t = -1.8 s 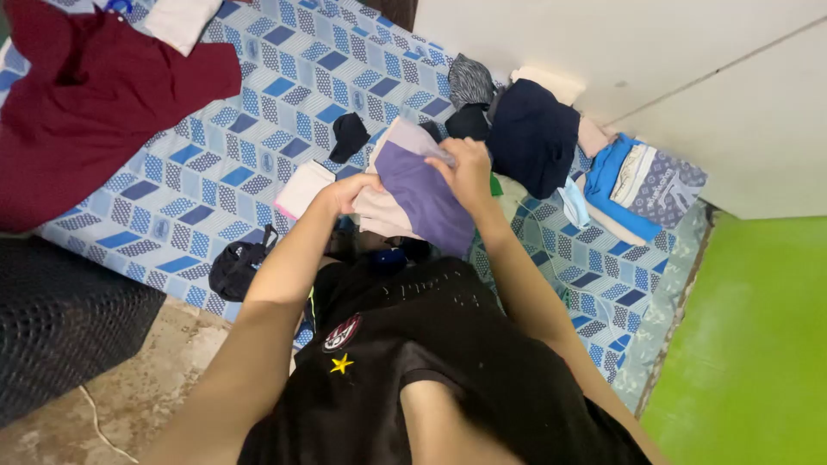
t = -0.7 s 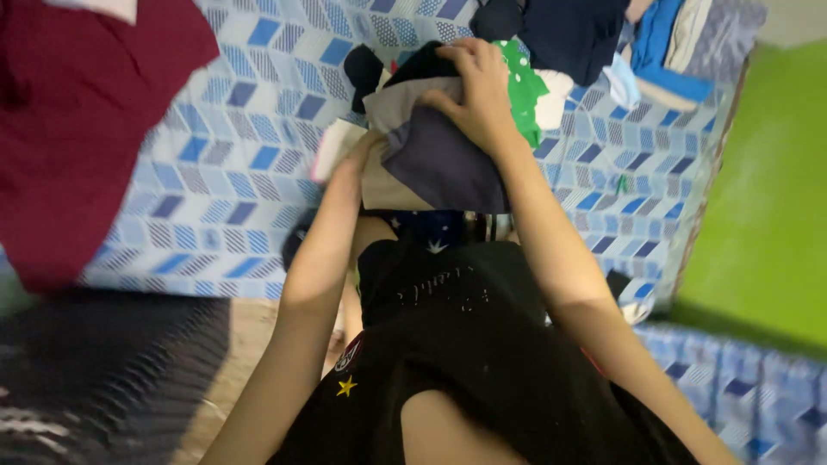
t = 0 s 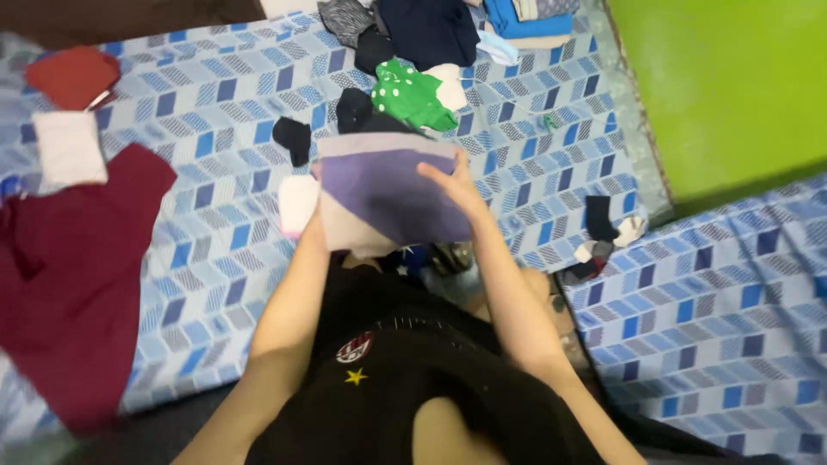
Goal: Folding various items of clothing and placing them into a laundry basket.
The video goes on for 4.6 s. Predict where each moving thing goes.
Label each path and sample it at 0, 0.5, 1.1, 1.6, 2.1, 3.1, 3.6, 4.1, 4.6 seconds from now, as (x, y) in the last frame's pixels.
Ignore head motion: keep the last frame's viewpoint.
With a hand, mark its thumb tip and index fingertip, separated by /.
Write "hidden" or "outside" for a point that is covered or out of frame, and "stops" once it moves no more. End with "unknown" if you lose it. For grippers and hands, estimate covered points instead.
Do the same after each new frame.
purple and pink folded garment: (390, 191) (399, 269) (330, 368) outside outside (138, 456) stops
left hand: (372, 154)/(404, 153) (335, 261)/(386, 254) outside/(260, 433) outside outside outside outside/(178, 457) (347, 360)/(355, 349) (405, 278)/(408, 274)
right hand: (422, 167)/(444, 144) (440, 248)/(461, 220) (341, 372)/(356, 326) outside outside outside (271, 450)/(266, 446) (429, 346)/(419, 345) (498, 281)/(487, 281)

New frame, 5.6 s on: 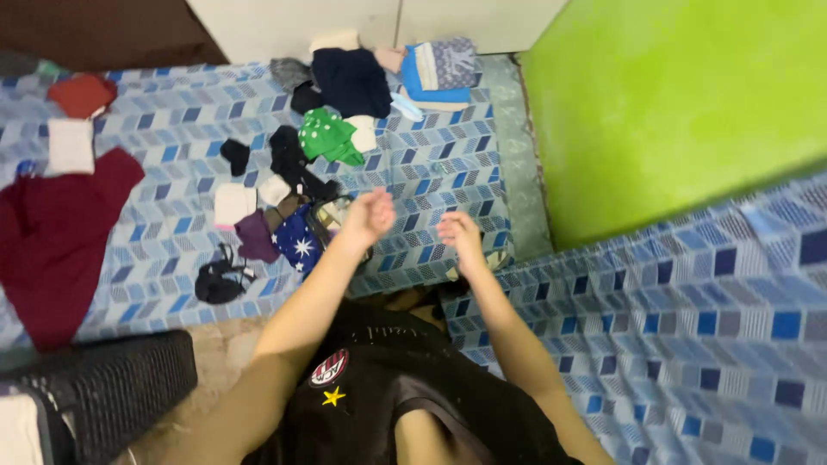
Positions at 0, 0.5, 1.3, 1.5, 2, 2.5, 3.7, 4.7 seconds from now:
navy blue shorts: (351, 81) (351, 81) (351, 81) (371, 94) (376, 84) (391, 111) (420, 126) (473, 152)
small pink folded cloth: hidden hidden hidden hidden hidden (373, 72) (422, 82) (500, 108)
black folded garment with white dot: hidden hidden hidden hidden hidden hidden (410, 161) (455, 197)
light blue face mask: (406, 106) (406, 106) (406, 106) (406, 106) (406, 106) (447, 118) hidden hidden
left hand: (378, 192)/(381, 189) (430, 149)/(436, 145) (368, 120)/(369, 121) (371, 116)/(367, 121) (375, 83)/(345, 100) (386, 109)/(387, 111) (403, 127)/(406, 129) (451, 144)/(458, 149)
right hand: (451, 220)/(444, 215) (468, 176)/(462, 172) (408, 118)/(410, 111) (398, 112)/(402, 102) (397, 98)/(401, 79) (402, 115)/(411, 93) (444, 116)/(436, 125) (504, 153)/(490, 157)

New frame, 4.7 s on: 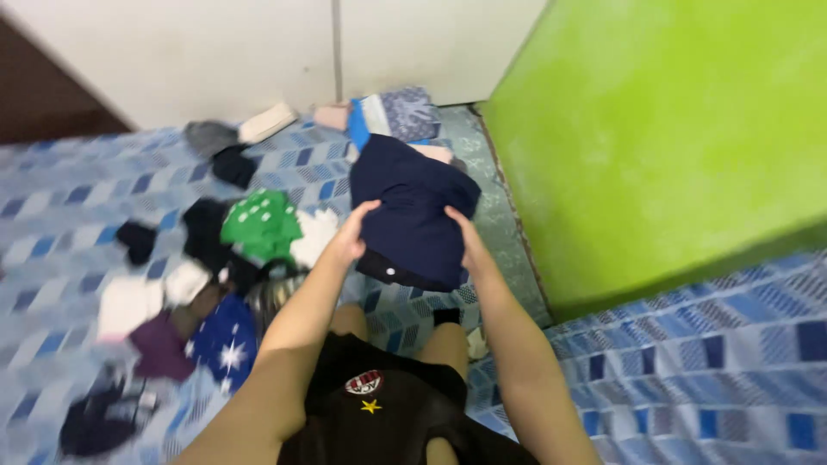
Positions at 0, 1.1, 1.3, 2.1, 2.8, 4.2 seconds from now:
navy blue shorts: (412, 211) outside outside hidden hidden hidden
small pink folded cloth: (434, 154) outside outside outside outside outside
black folded garment with white dot: (390, 273) outside outside outside outside hidden
left hand: (374, 204)/(388, 210) outside outside outside outside outside
right hand: (446, 210)/(432, 216) outside outside outside outside outside

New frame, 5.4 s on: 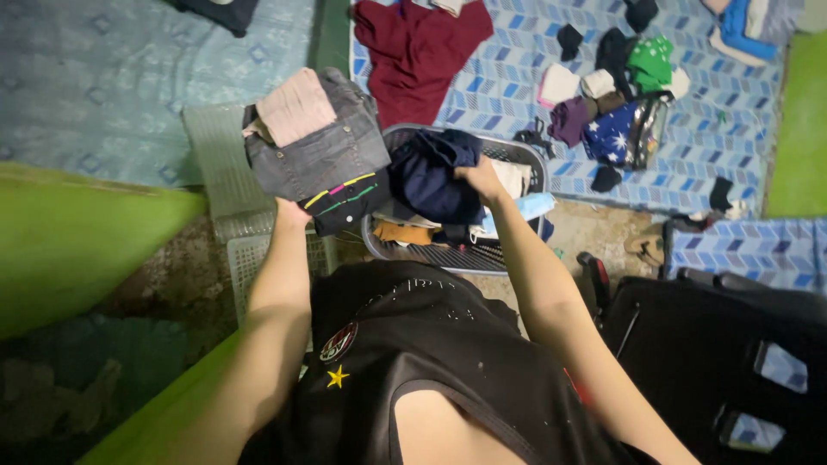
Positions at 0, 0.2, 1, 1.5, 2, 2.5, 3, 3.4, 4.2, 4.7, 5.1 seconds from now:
navy blue shorts: (435, 176) (454, 200) (454, 200) (454, 200) (454, 200) (454, 200) (454, 200) (454, 200) hidden hidden hidden
small pink folded cloth: (296, 107) (299, 108) (453, 78) (471, 161) hidden hidden hidden (477, 155) stops
gray folded denim shorts: (323, 149) (316, 152) (386, 167) (404, 138) (445, 129) (441, 127) (426, 114) (495, 121) hidden hidden (452, 193)
black garment with colorful stripes: (342, 196) (339, 203) (364, 225) (388, 198) (414, 186) (415, 179) (415, 166) (345, 119) (405, 136) (449, 117) (473, 114)
black folded garment with white dot: (349, 218) (344, 223) (362, 238) (382, 216) (402, 207) (398, 209) (401, 207) (361, 167) (398, 187) (411, 168) (358, 123)
left hand: (277, 164)/(304, 152) (273, 167)/(304, 159) (334, 163)/(357, 165) (343, 142)/(367, 141) (368, 121)/(395, 122) (372, 133)/(394, 139) (397, 161)/(404, 164) (327, 128)/(332, 121) (383, 141)/(396, 136) (416, 171)/(416, 149) (355, 137)/(343, 119)
right hand: (454, 174)/(454, 161) (464, 168)/(492, 153) (474, 107)/(479, 91) (486, 166)/(498, 161) (482, 139)/(506, 114) (436, 156)/(428, 116) (447, 130)/(446, 109) (502, 123)/(508, 102) (417, 199)/(424, 135) (462, 145)/(468, 119) (476, 148)/(493, 118)

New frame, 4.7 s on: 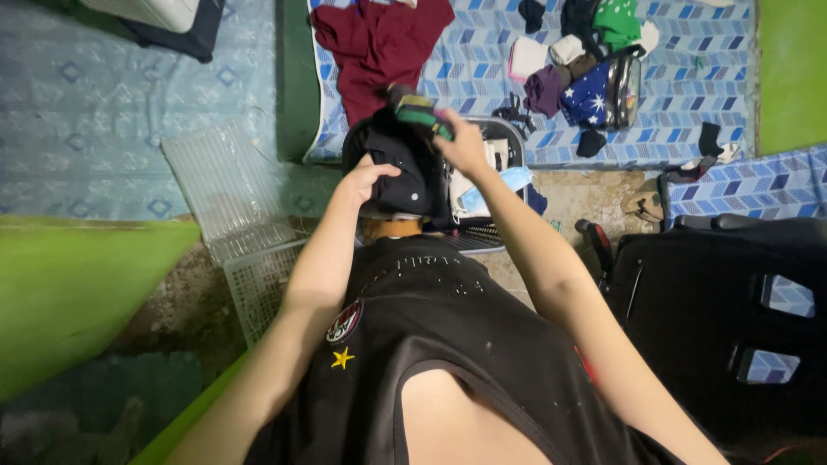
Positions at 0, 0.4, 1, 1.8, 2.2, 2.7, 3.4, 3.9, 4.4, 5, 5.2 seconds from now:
black garment with colorful stripes: (420, 112) (443, 106) hidden hidden hidden hidden hidden hidden hidden hidden hidden
black folded garment with white dot: (394, 171) (335, 135) (378, 134) (400, 161) (404, 163) (397, 156) stops
blue star-patterned garment: (588, 98) (588, 98) (588, 98) (588, 98) (588, 98) (588, 98) (588, 98) (588, 98) (588, 98) (603, 102) (620, 100)
left hand: (397, 172)/(395, 151) (332, 148)/(318, 132) (364, 149)/(354, 137) (361, 167)/(346, 140) (389, 155)/(392, 143) (472, 160)/(477, 154) (572, 162)/(574, 160) (592, 84)/(592, 89) (604, 74)/(601, 73) (620, 91)/(601, 77) (642, 93)/(632, 95)
right hand: (437, 138)/(439, 111) (452, 140)/(464, 107) (401, 183)/(417, 112) (437, 221)/(428, 180) (435, 208)/(442, 174) (515, 179)/(514, 175) (649, 195)/(640, 193) (682, 131)/(674, 129) (678, 70)/(667, 71) (623, 94)/(619, 95) (640, 95)/(631, 101)

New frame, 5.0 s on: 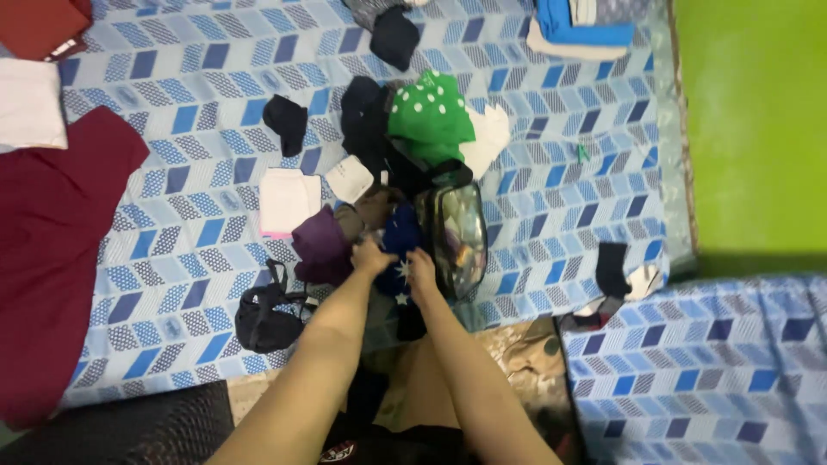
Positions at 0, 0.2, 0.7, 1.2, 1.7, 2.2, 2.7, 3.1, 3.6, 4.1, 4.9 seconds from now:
blue star-patterned garment: (399, 252) (412, 257) (362, 294) outside outside outside outside hidden hidden hidden hidden
left hand: (397, 258)/(372, 236) (416, 272)/(408, 269) (302, 336)/(320, 320) outside outside outside (99, 396)/(122, 373) (370, 281)/(382, 271) (525, 114)/(536, 113) (556, 11)/(557, 22) (659, 19)/(659, 15)
right hand: (411, 254)/(414, 245) (421, 268)/(423, 262) (389, 294)/(365, 310) outside outside outside (248, 373)/(244, 358) (495, 315)/(481, 310) (598, 175)/(576, 168) outside/(687, 3) outside

